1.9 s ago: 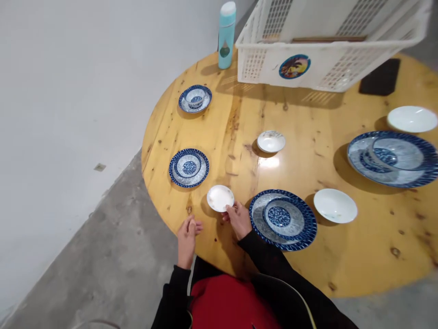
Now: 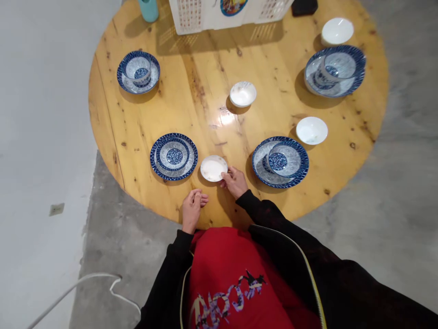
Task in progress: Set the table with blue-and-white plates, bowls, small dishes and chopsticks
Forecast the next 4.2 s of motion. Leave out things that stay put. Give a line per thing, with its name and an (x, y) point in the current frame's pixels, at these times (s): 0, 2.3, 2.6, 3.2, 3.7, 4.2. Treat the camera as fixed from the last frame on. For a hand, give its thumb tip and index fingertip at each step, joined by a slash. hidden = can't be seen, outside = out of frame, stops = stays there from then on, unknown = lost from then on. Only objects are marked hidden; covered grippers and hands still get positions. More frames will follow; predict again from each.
small white dish: (214, 168) (205, 174) stops
small white dish: (243, 94) (213, 102) (162, 117) (146, 117) (144, 118) (138, 109)
left hand: (201, 191)/(202, 192) (182, 200)/(184, 192) stops
right hand: (220, 173)/(222, 174) (213, 112)/(215, 110) (173, 122)/(171, 121) (159, 121)/(156, 120) stops

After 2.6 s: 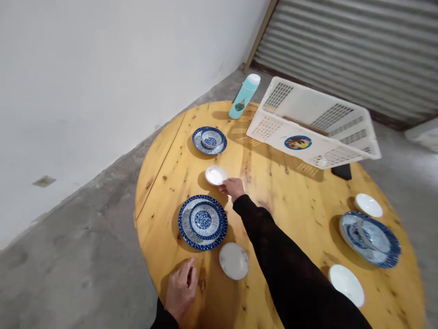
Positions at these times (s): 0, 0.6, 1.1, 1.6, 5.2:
small white dish: (216, 175) (203, 166) (202, 166) (205, 158) (205, 158)
left hand: (192, 270)/(197, 260) (193, 270)/(198, 260) (193, 270)/(199, 260) (193, 270)/(199, 261) outside
right hand: (222, 184)/(223, 184) (210, 175)/(209, 174) (208, 175)/(207, 174) (212, 176)/(211, 176) outside

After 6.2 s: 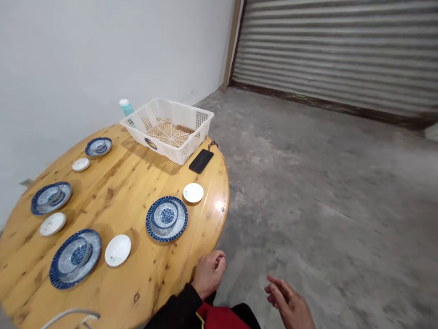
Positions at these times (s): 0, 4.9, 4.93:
bundle of wooden chopsticks: (183, 129) (209, 231) (207, 230)
left hand: (222, 261)/(228, 263) (211, 218)/(215, 227) (211, 218)/(215, 227)

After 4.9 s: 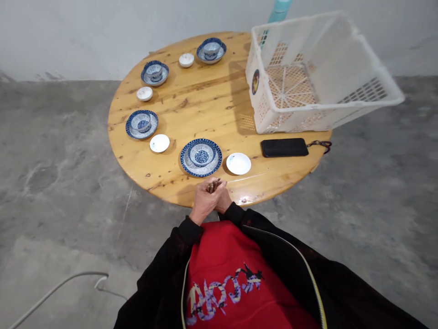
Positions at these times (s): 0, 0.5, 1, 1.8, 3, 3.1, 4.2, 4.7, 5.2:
bundle of wooden chopsticks: (214, 186) (201, 179) (209, 184) (210, 178) (230, 175) (232, 176) (234, 174) stops
left hand: (227, 182)/(222, 190) (212, 172)/(214, 181) (221, 182)/(218, 186) (221, 177)/(219, 187) (237, 180)/(235, 189) (238, 181)/(236, 190) (241, 179)/(241, 188) (243, 179)/(244, 189) (241, 178)/(240, 187)
right hand: (202, 194)/(202, 188) (220, 187)/(217, 180) (213, 183)/(204, 172) (215, 169)/(215, 174) (240, 140)/(243, 140) (239, 141)/(242, 141) (234, 140)/(240, 145) (235, 144)/(237, 148) unknown

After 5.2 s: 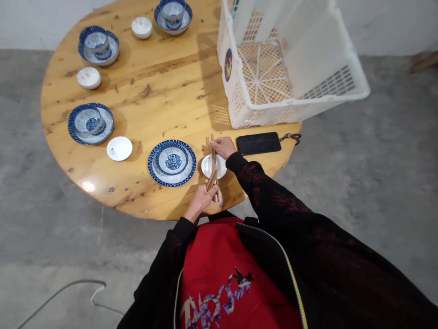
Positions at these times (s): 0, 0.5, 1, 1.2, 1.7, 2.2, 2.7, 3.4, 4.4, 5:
bundle of wooden chopsticks: (211, 181) (189, 193) (166, 205) (159, 210) (151, 217) (149, 214) (144, 213) (112, 222) (145, 246) (80, 238)
pair of wooden chopsticks: hidden hidden hidden hidden hidden hidden hidden (150, 224) (164, 203) (103, 209)
left hand: (217, 186)/(216, 195) (201, 186)/(205, 192) (185, 203)/(183, 210) (175, 205)/(171, 212) (168, 211)/(167, 213) (165, 211)/(165, 215) (164, 210)/(163, 215) (122, 221)/(140, 220) (154, 242)/(159, 258) (87, 242)/(92, 251)

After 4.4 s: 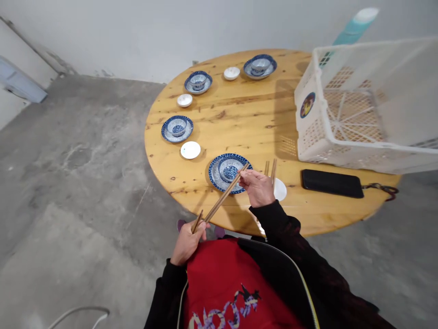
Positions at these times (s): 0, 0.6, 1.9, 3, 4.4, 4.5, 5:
bundle of wooden chopsticks: (196, 223) (150, 197) (171, 157) (170, 156) (122, 144) (112, 141) (89, 139)
pair of wooden chopsticks: (225, 194) (178, 182) (191, 149) (193, 154) stops
left hand: (206, 223)/(204, 240) (155, 201)/(154, 210) (175, 162)/(175, 166) (172, 158)/(170, 167) (129, 143)/(144, 148) (117, 139)/(134, 145) (91, 134)/(99, 145)
right hand: (239, 172)/(239, 173) (183, 167)/(189, 171) unknown

